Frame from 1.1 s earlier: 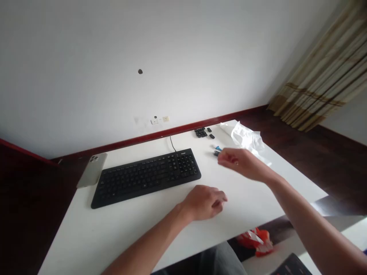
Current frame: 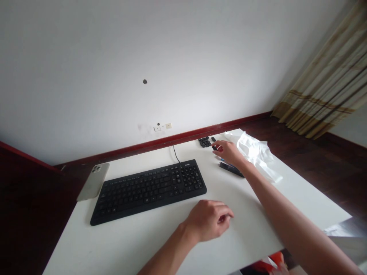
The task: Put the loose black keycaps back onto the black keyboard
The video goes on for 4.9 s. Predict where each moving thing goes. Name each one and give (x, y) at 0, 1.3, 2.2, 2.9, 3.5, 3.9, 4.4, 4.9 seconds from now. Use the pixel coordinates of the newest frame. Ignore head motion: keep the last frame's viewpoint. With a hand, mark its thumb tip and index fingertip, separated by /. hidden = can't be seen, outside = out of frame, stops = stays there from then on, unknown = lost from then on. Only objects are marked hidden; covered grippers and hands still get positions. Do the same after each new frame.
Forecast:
long black keycap: (215, 147) (202, 182) (200, 183) stops
right hand: (214, 151)/(212, 147) (202, 187)/(201, 185) (201, 185)/(197, 182) (203, 184)/(198, 186) (200, 172)/(202, 173) (198, 182)/(205, 177) (199, 185)/(206, 177) (201, 187)/(206, 179)

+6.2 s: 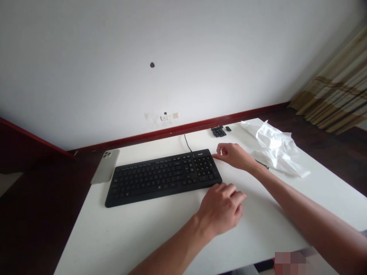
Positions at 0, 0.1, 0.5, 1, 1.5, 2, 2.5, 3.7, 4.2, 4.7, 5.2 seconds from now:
long black keycap: (228, 128) (228, 128) (228, 128) (228, 128) (228, 135) (227, 136) (226, 137) (228, 139) (223, 144) (219, 146) (220, 147)
left hand: (241, 204)/(244, 201) (231, 196)/(232, 187) (229, 193)/(224, 176) (230, 194)/(220, 175) (232, 197)/(223, 176) (235, 199)/(224, 179) (235, 197)/(226, 179) (237, 198)/(239, 198) (245, 212)/(249, 212) stops
right hand: (213, 155)/(221, 156) (213, 154)/(221, 155) (231, 136)/(235, 137) (234, 138)/(233, 126) (233, 136)/(231, 137) (227, 135)/(223, 135) (233, 140)/(227, 134) (232, 143)/(226, 137) (233, 145)/(227, 143) (222, 147)/(220, 146) (224, 149)/(219, 147)

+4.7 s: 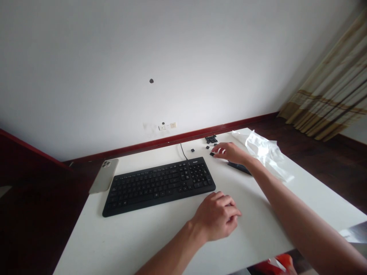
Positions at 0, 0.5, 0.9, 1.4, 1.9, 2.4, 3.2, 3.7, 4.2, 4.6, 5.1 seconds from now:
long black keycap: (212, 154) (213, 154) (206, 162) (202, 163) (204, 167) (205, 169) stops
right hand: (214, 155)/(213, 153) (217, 156)/(213, 155) (209, 162)/(205, 161) (202, 162)/(202, 162) (203, 168)/(203, 167) (207, 172)/(204, 170) (204, 170)/(204, 172) (203, 172)/(205, 166) (205, 173)/(205, 166) (205, 175)/(211, 173) (206, 173)/(213, 174)

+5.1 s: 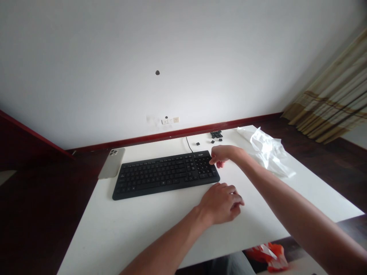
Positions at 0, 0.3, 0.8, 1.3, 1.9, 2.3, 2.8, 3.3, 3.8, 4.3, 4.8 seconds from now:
small black keycap: (198, 144) (198, 144) (198, 144) (198, 144) (198, 144) (198, 144) (199, 143) (206, 159) (200, 171) stops
left hand: (239, 206)/(244, 206) (240, 206)/(244, 206) (229, 187)/(222, 166) (229, 187)/(217, 164) (193, 156)/(185, 147) (180, 162)/(173, 153) (181, 163)/(174, 153) (180, 160)/(179, 152) (184, 169)/(196, 166) (188, 171)/(200, 170) (190, 172)/(201, 171)
right hand: (211, 166)/(219, 167) (211, 166)/(218, 167) (209, 160)/(220, 161) (214, 139)/(218, 149) (216, 138)/(218, 148) (214, 140)/(215, 146) (197, 145)/(197, 142) (210, 161)/(207, 158) (203, 171)/(200, 173) (204, 171)/(200, 175) (205, 172)/(203, 177)

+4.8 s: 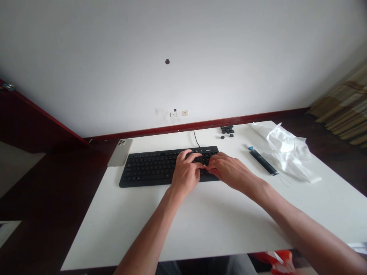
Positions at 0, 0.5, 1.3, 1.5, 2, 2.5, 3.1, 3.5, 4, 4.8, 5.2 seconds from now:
small black keycap: (222, 137) (222, 137) (223, 137) (222, 139) (222, 144) (223, 145) (219, 152) (213, 165) (211, 168) stops
right hand: (211, 168)/(208, 173) (213, 169)/(209, 172) (223, 144)/(223, 136) (224, 145)/(222, 139) (228, 147)/(218, 142) (226, 146)/(217, 142) (221, 154)/(217, 152) (217, 166)/(211, 165) (216, 167)/(210, 169) (218, 169)/(213, 174) (216, 167)/(213, 171)

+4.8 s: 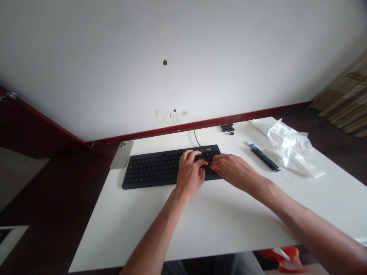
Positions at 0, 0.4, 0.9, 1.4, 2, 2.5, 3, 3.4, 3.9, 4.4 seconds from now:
small black keycap: (232, 133) (232, 133) (232, 133) (233, 133) (223, 143) (220, 147) (221, 145) (220, 145) (221, 145) (218, 161)
left hand: (198, 168)/(208, 165) (200, 170)/(211, 164) (204, 171)/(216, 167) (201, 170)/(213, 166) (201, 169)/(212, 166) (210, 172)/(218, 168) (195, 162)/(203, 160) (197, 164)/(206, 163) stops
right hand: (219, 168)/(214, 173) (217, 166)/(214, 170) (230, 140)/(236, 123) (230, 140)/(231, 132) (225, 145)/(220, 145) (222, 147)/(217, 146) (225, 147)/(218, 143) (223, 147)/(215, 145) (224, 146)/(219, 144) (222, 162)/(217, 162)

